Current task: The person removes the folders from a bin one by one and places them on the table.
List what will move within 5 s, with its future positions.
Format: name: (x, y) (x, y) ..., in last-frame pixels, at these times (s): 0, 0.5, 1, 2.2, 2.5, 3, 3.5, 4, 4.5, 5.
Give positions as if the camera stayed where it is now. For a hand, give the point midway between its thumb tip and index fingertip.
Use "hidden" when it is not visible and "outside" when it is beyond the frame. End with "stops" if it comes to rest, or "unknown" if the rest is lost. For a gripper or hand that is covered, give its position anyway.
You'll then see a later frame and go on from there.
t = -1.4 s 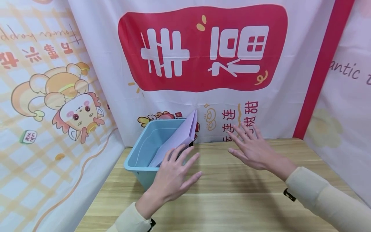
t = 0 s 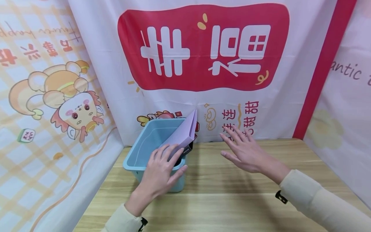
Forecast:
left hand: (182, 158) (178, 155) (172, 155) (157, 162) (154, 163) (153, 165) (152, 165) (152, 167) (152, 168) (149, 173)
right hand: (218, 143) (216, 143) (213, 142) (206, 138) (204, 136) (201, 134) (198, 132) (195, 131) (193, 128) (192, 126)

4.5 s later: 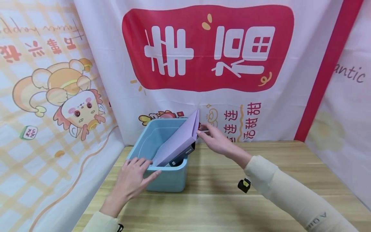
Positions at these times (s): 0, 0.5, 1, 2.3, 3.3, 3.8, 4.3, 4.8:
right hand: (195, 128) (195, 126) (194, 125) (185, 121) (182, 123) (183, 125) stops

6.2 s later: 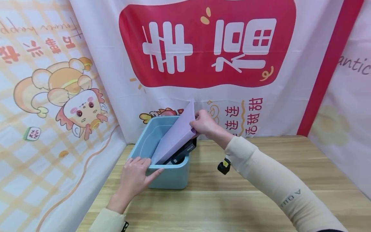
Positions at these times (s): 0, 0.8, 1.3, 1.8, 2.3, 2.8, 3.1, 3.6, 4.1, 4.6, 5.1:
purple folder: (176, 135) (177, 133) (178, 132) (181, 130) (182, 129) (184, 128) (184, 127) (186, 126) (188, 125) (188, 125) (193, 125)
right hand: (187, 120) (192, 119) (194, 118) (198, 118) (202, 117) (206, 117) (208, 118) (211, 118) (215, 118) (217, 118) (223, 119)

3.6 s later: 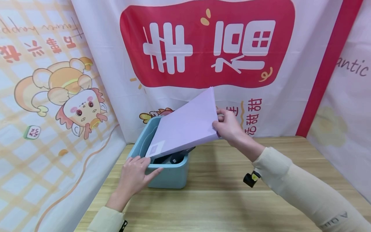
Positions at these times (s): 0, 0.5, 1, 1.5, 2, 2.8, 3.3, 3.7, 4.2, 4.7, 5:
purple folder: (185, 126) (187, 125) (188, 124) (192, 125) (194, 123) (200, 120) (205, 121) (208, 121) (213, 119) (219, 120) (220, 122)
right hand: (210, 118) (214, 118) (215, 118) (221, 119) (224, 118) (232, 117) (238, 120) (242, 120) (249, 118) (254, 121) (256, 122)

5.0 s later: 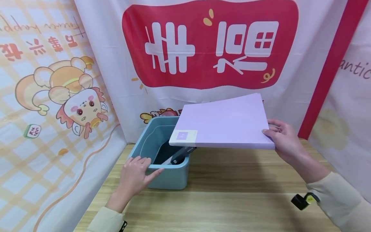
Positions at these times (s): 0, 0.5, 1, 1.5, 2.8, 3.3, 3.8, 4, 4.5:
purple folder: (224, 122) (227, 123) (230, 124) (240, 122) (253, 126) (253, 131) (249, 137) (248, 138) (244, 141)
right hand: (260, 123) (263, 124) (268, 125) (277, 126) (291, 129) (292, 135) (287, 140) (283, 141) (279, 146)

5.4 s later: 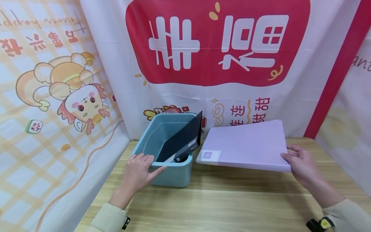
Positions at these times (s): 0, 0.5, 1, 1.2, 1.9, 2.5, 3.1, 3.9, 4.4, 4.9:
purple folder: (244, 145) (242, 147) (239, 149) (239, 151) (237, 157) (237, 162) (236, 165) stops
right hand: (280, 149) (275, 151) (273, 153) (273, 155) (270, 162) (269, 169) (268, 179) (268, 182) (268, 176) (258, 154)

